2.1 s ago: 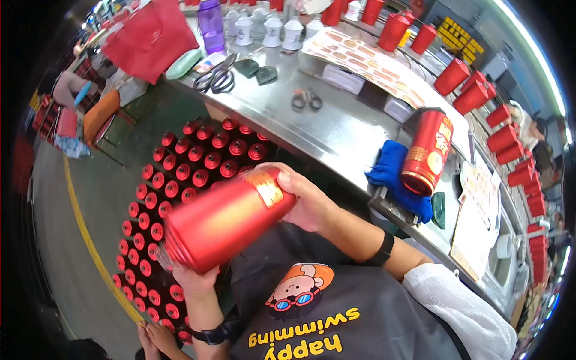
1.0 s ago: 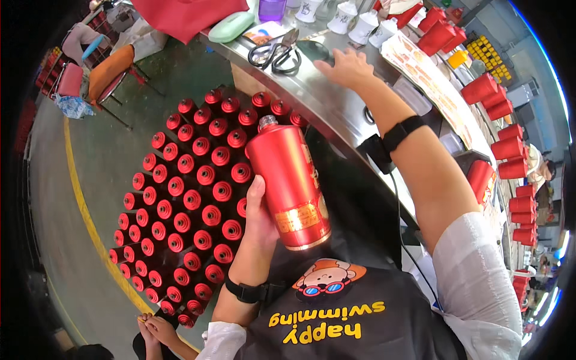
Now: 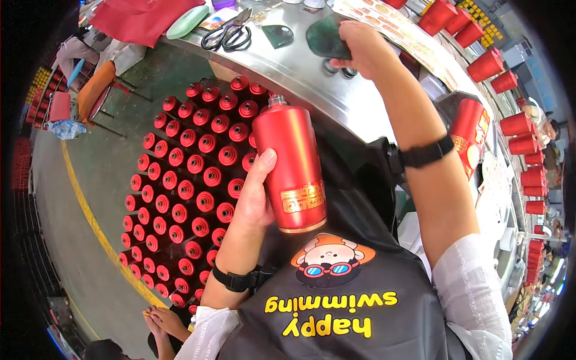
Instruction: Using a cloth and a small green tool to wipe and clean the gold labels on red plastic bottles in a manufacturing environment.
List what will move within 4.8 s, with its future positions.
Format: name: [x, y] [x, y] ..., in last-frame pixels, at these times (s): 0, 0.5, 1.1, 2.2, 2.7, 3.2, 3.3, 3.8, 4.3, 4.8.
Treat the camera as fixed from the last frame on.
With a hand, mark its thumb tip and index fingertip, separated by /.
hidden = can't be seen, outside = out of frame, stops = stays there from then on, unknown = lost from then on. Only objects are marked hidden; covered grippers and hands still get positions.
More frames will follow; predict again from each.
red bottle with gold label: [290, 167] [317, 188] [321, 198] [320, 200] [322, 199] [323, 199] [324, 199] [325, 197] [321, 196] [314, 204]
dark green scraper: [327, 39] [361, 184] [350, 203] [344, 203] [348, 200] [347, 198] [356, 183] [391, 96] [397, 101] [397, 101]
left hand: [270, 145]/[297, 137] [318, 168]/[315, 156] [322, 178]/[318, 173] [321, 181]/[322, 179] [319, 181]/[323, 176] [320, 181]/[325, 175] [322, 180]/[326, 176] [324, 180]/[325, 175] [321, 177]/[321, 168] [311, 220]/[294, 181]
right hand: [334, 34]/[327, 36] [360, 187]/[352, 178] [345, 213]/[350, 201] [340, 215]/[345, 202] [347, 210]/[349, 199] [348, 207]/[347, 190] [355, 190]/[354, 164] [392, 103]/[406, 73] [345, 164]/[342, 137] [326, 150]/[300, 161]

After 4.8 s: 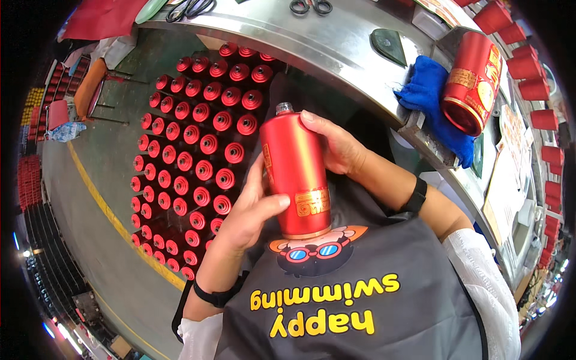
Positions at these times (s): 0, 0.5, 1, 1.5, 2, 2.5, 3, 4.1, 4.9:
left hand: [287, 194]/[275, 149] [296, 211]/[272, 155] [298, 211]/[276, 156] [299, 211]/[275, 155] [300, 211]/[276, 156] [292, 213]/[272, 162] [299, 209]/[291, 203] [309, 187]/[303, 179] [288, 208]/[291, 203]

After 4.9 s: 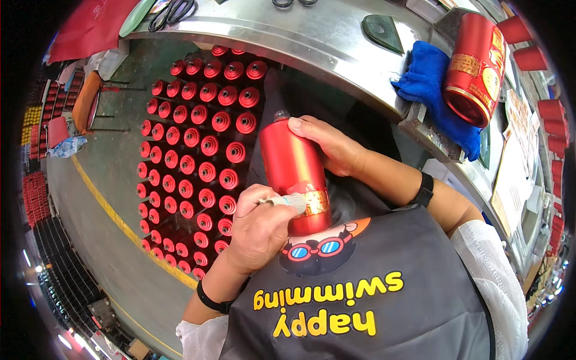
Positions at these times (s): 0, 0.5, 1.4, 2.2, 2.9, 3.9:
left hand: [286, 210]/[288, 206] [295, 222]/[307, 215] [282, 212]/[282, 204] [290, 233]/[300, 217] [289, 222]/[294, 215] [294, 224]/[308, 221]
right hand: [292, 117]/[280, 134] [287, 124]/[281, 138] [293, 125]/[280, 141] [288, 129]/[280, 138] [289, 125]/[279, 136] [287, 131]/[279, 140]

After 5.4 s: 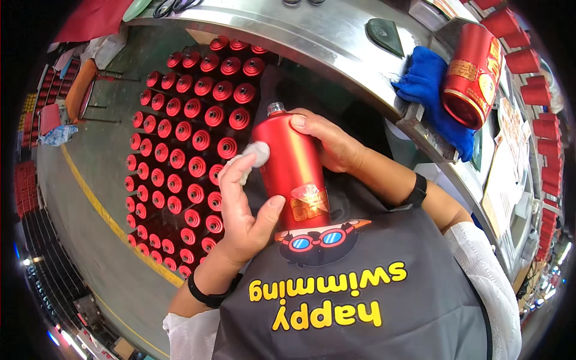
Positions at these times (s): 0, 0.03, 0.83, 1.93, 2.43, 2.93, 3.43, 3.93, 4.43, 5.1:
red bottle with gold label: [292, 170] [292, 170] [292, 170] [295, 167] [294, 167] [296, 165] [261, 150] [234, 127] [258, 104] [224, 107]
left hand: [281, 198]/[252, 153] [284, 199]/[251, 150] [297, 213]/[256, 143] [279, 172]/[275, 141] [280, 173]/[279, 139] [283, 171]/[279, 137] [229, 154]/[262, 129] [192, 131]/[248, 101] [216, 98]/[271, 79] [191, 122]/[222, 95]
right hand: [294, 115]/[276, 122] [294, 116]/[276, 122] [292, 117]/[280, 124] [303, 112]/[281, 119] [304, 113]/[280, 115] [305, 108]/[283, 118] [299, 89]/[292, 71] [382, 62]/[382, 56] [495, 119]/[495, 114] unknown

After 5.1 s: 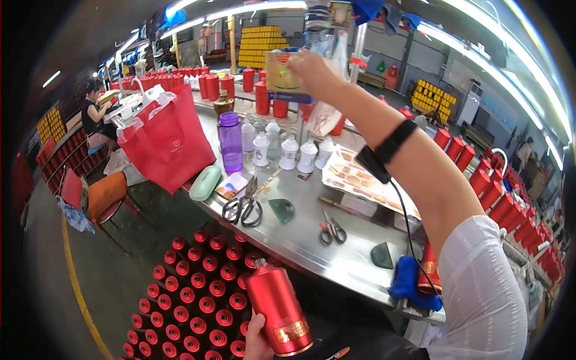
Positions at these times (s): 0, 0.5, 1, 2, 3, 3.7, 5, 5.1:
red bottle with gold label: [278, 309] [259, 305] [259, 297] [302, 304] [308, 302] [306, 302] [267, 297] [265, 296]
left hand: [257, 316]/[272, 298] [237, 310]/[259, 297] [236, 300]/[258, 282] [291, 309]/[286, 282] [302, 307]/[293, 281] [301, 306]/[291, 281] [256, 303]/[254, 281] [253, 302]/[250, 282]
right hand: [291, 73]/[291, 69] [276, 55]/[278, 51] [293, 44]/[300, 51] [347, 331]/[357, 327] [348, 326]/[358, 323] [351, 321]/[356, 322] [273, 50]/[275, 50] [272, 47]/[271, 48]

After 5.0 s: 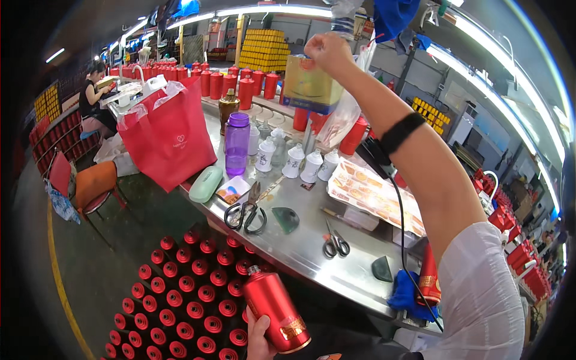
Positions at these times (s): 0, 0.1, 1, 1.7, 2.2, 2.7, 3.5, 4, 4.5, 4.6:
red bottle with gold label: [276, 311] [273, 310] [268, 310] [267, 311] [267, 312] [261, 289] [305, 316] [332, 321] [342, 320] [342, 320]
left hand: [266, 318]/[259, 294] [262, 317]/[254, 294] [257, 316]/[251, 294] [257, 317]/[251, 296] [256, 317]/[250, 295] [245, 294]/[247, 274] [294, 320]/[291, 296] [322, 326]/[318, 301] [335, 326]/[329, 301] [331, 325]/[333, 302]
right hand: [306, 48]/[307, 48] [303, 45]/[302, 46] [301, 44]/[303, 43] [297, 46]/[299, 42] [300, 52]/[303, 49] [292, 107]/[285, 94] [336, 353]/[328, 339] [353, 351]/[359, 344] [359, 355]/[371, 341] [374, 357]/[377, 325]

